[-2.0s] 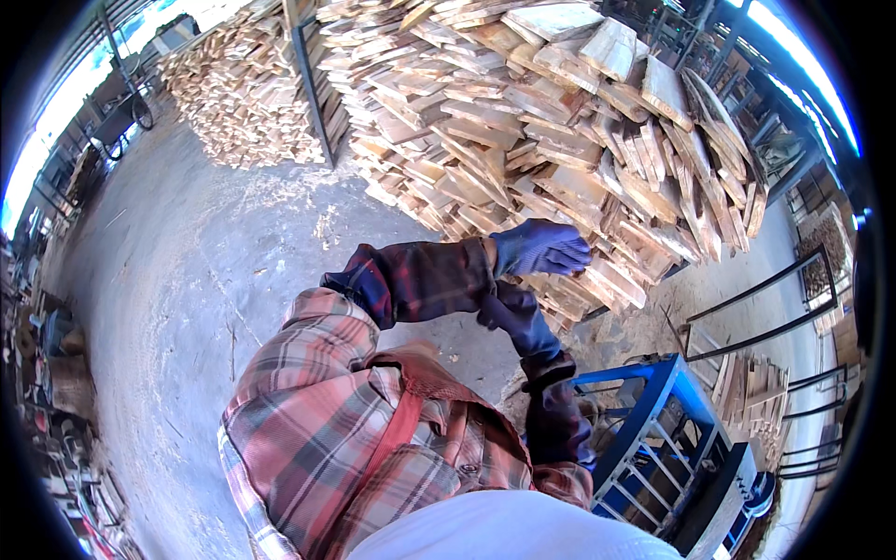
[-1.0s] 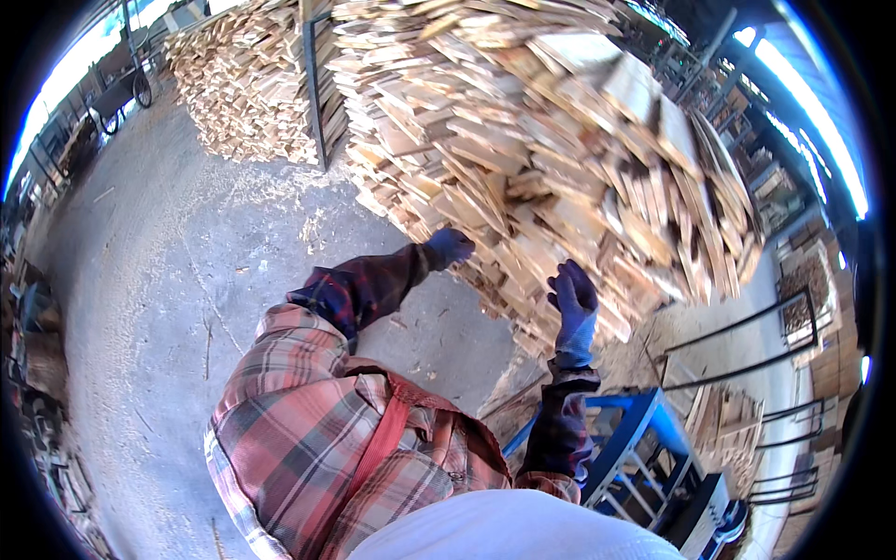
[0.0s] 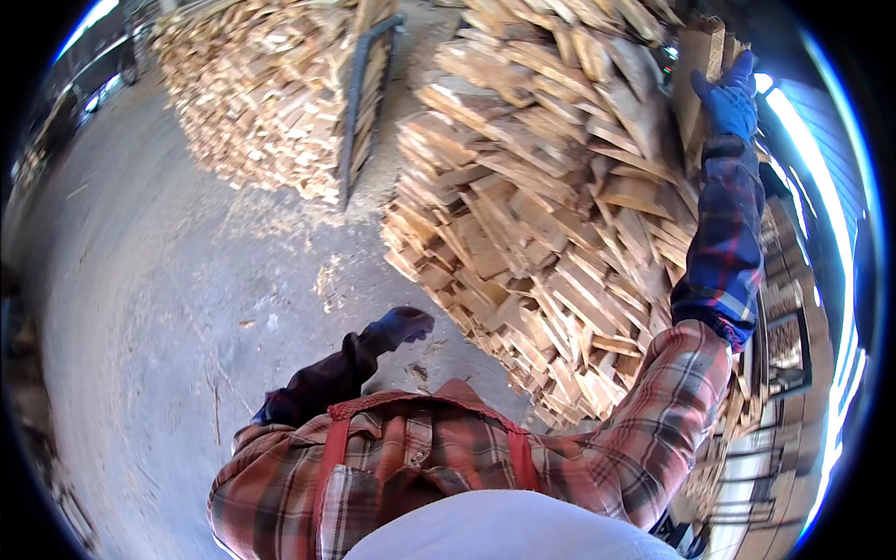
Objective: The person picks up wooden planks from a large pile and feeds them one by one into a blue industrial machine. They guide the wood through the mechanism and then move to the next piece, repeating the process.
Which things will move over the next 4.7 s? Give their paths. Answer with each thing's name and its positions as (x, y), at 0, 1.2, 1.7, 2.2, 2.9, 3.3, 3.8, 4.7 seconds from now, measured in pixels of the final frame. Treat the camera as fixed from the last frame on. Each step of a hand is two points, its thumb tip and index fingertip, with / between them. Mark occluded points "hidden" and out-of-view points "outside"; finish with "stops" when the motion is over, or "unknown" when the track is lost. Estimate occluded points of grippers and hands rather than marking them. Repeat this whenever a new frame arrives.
wide pale wooden plank: (700, 87) (735, 207) (656, 351) (503, 480) outside outside outside outside
left hand: (429, 315)/(433, 319) (720, 167)/(730, 182) (614, 245)/(638, 280) (495, 374)/(489, 377) (657, 518)/(648, 519) (715, 548)/(708, 551) (671, 551)/(676, 544) (635, 543)/(630, 542)
right hand: (694, 66)/(748, 55) (784, 203)/(785, 210) (682, 449)/(690, 434) outside outside outside outside outside

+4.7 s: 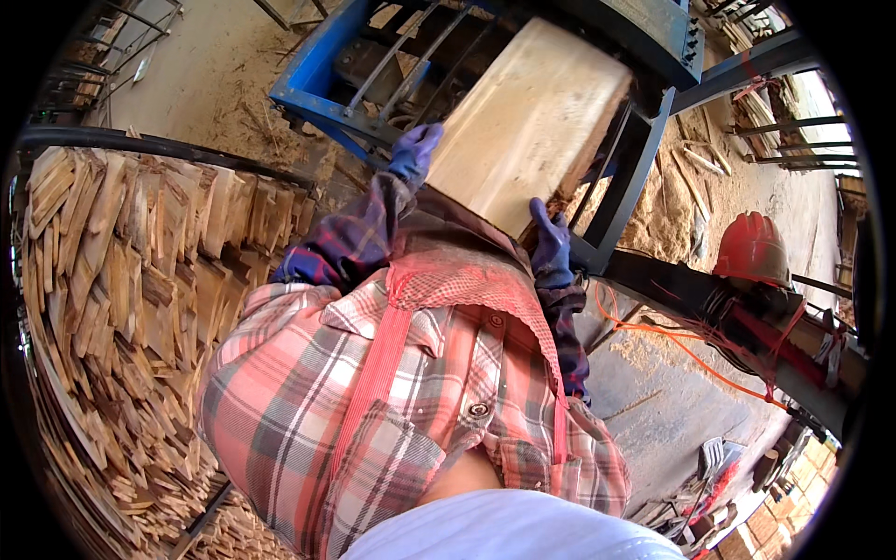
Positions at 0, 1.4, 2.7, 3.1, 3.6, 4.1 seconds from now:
wide pale wooden plank: (529, 126) (549, 49) hidden hidden hidden hidden
yellowish bark-edged plank: hidden outside (577, 114) (488, 35) (528, 48) (536, 45)
brown-streaked wooden plank: hidden (646, 4) (646, 4) (646, 4) (646, 4) outside
left hand: (438, 124)/(442, 125) outside (531, 47)/(538, 6) (430, 18)/(413, 29) (465, 51)/(449, 24) outside
right hand: (538, 202)/(536, 197) (544, 133)/(590, 108) (683, 160)/(710, 135) (453, 146)/(502, 93) (483, 142)/(528, 108) (548, 98)/(581, 86)

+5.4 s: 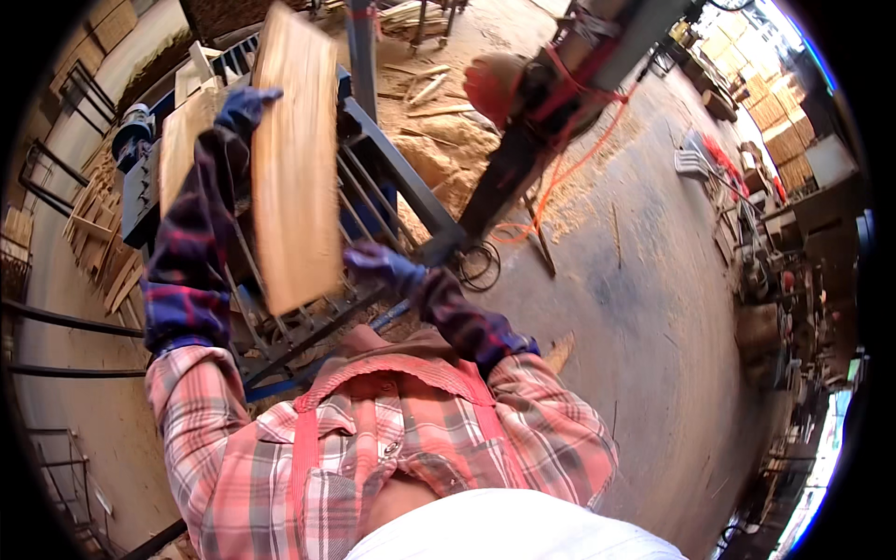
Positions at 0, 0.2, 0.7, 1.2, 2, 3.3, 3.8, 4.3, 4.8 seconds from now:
brown-streaked wooden plank: (297, 161) (345, 105) (336, 258) (249, 256) (223, 241) hidden hidden hidden hidden
wide tan wooden plank: (186, 140) (186, 140) (186, 140) (186, 140) (186, 140) (240, 267) (211, 255) (205, 222) hidden
left hand: (280, 102)/(281, 96) (327, 132)/(329, 116) (326, 330)/(320, 319) (235, 304)/(233, 303) (212, 279)/(207, 283) (240, 310)/(239, 307) (218, 305)/(217, 310) (196, 253)/(192, 255) (314, 426)/(316, 423)
right hand: (362, 244)/(353, 248) (432, 159)/(413, 160) (412, 256)/(400, 261) (289, 252)/(289, 254) (278, 282)/(261, 248) (291, 277)/(288, 275) (281, 309)/(265, 271) (248, 258)/(240, 230) (338, 430)/(327, 422)

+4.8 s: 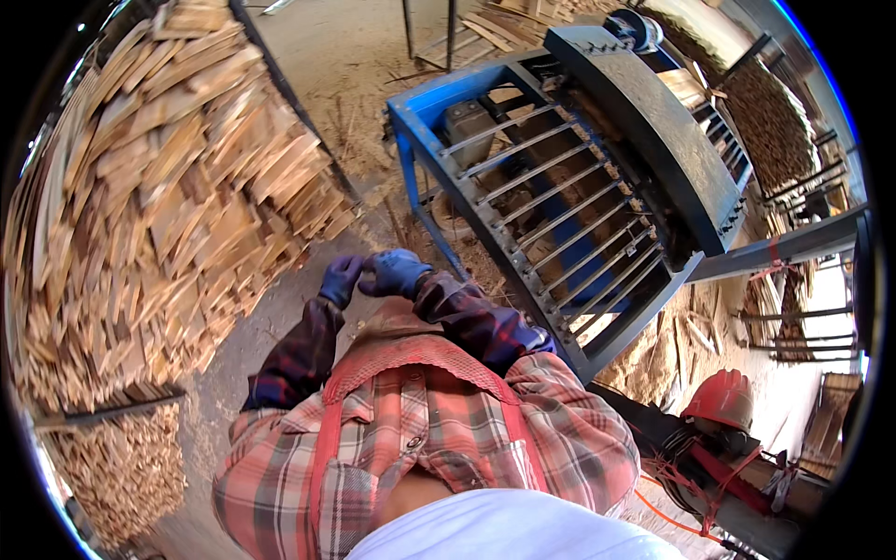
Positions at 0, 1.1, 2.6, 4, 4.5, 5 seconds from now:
sawdust-covered wooden slab: hidden hidden (99, 314) (622, 256) (541, 338) (449, 326)
orange-tan wooden slab: hidden hidden hidden (527, 244) (543, 216) (543, 216)
left hand: (362, 259)/(364, 260) (250, 430)/(252, 427) (100, 320)/(114, 269) (521, 232)/(528, 187) (483, 327)/(489, 322) (413, 326)/(416, 307)
right hand: (364, 288)/(370, 274) (65, 301)/(39, 277) (231, 414)/(200, 421) (550, 257)/(550, 256) (509, 388)/(507, 385) (423, 375)/(430, 362)

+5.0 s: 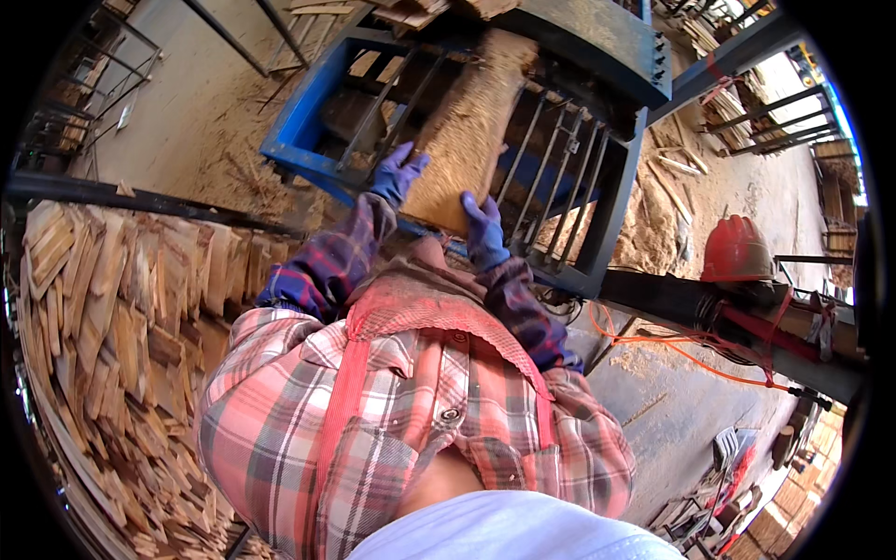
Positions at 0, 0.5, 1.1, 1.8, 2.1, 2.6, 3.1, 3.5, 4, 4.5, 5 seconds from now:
sawdust-covered wooden slab: (466, 133) (447, 94) (490, 83) hidden hidden hidden hidden hidden hidden hidden hidden
orange-tan wooden slab: outside outside outside (461, 116) (450, 97) (473, 98) hidden hidden hidden hidden hidden
reddish-brown bark slab: outside outside outside outside outside outside (502, 33) (475, 124) (460, 102) (492, 91) hidden
narrow wavy pale plank: hidden hidden hidden hidden hidden hidden outside outside outside outside (528, 120)
left hand: (429, 156)/(422, 143) (408, 133)/(398, 122) (454, 81)/(459, 86) (417, 136)/(410, 126) (402, 128)/(392, 115) (459, 49)/(454, 14) (498, 121)/(503, 99) (425, 146)/(414, 136) (420, 128)/(407, 128) outside (481, 160)/(478, 153)
right hand: (468, 194)/(467, 184) (422, 183)/(448, 143) (540, 42)/(534, 49) (458, 190)/(478, 162) (426, 192)/(450, 149) (472, 167)/(493, 129) (520, 79)/(502, 83) (475, 169)/(473, 162) (426, 199)/(456, 152) (496, 141)/(508, 118) (516, 175)/(513, 169)

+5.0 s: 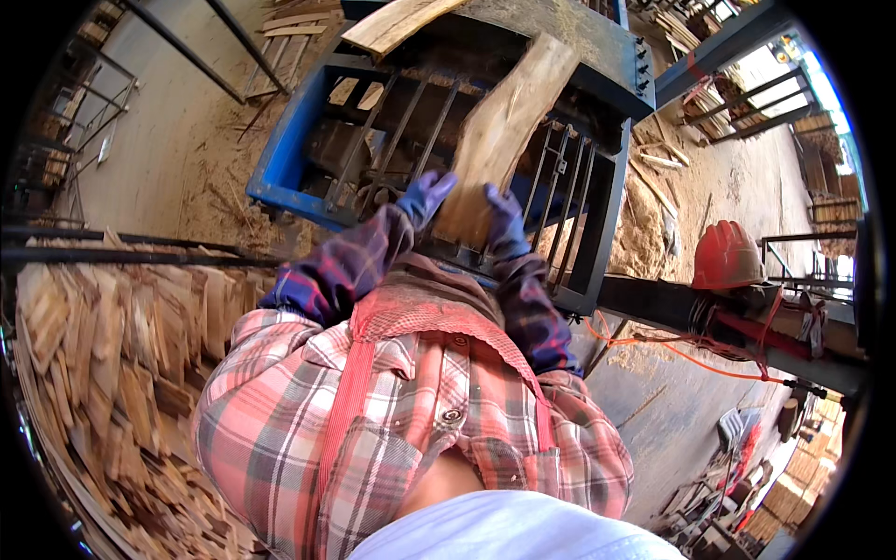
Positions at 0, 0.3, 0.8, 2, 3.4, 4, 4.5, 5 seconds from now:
narrow wavy pale plank: (501, 133) (441, 143) (454, 115) hidden hidden hidden hidden hidden
narrow straight pale plank: (399, 20) (399, 20) (399, 20) (436, 142) (451, 167) (424, 112) (442, 62) hidden
left hand: (457, 174)/(453, 167) (400, 174)/(397, 165) (426, 159)/(417, 145) (394, 177)/(395, 171) (413, 214)/(409, 197) (389, 155)/(386, 146) (429, 96)/(424, 86) (333, 179)/(328, 168)
right hand: (491, 187)/(488, 181) (423, 195)/(431, 177) (429, 206)/(445, 166) (431, 180)/(431, 168) (451, 217)/(465, 196) (396, 208)/(418, 169) (443, 139)/(458, 117) (334, 184)/(329, 170)

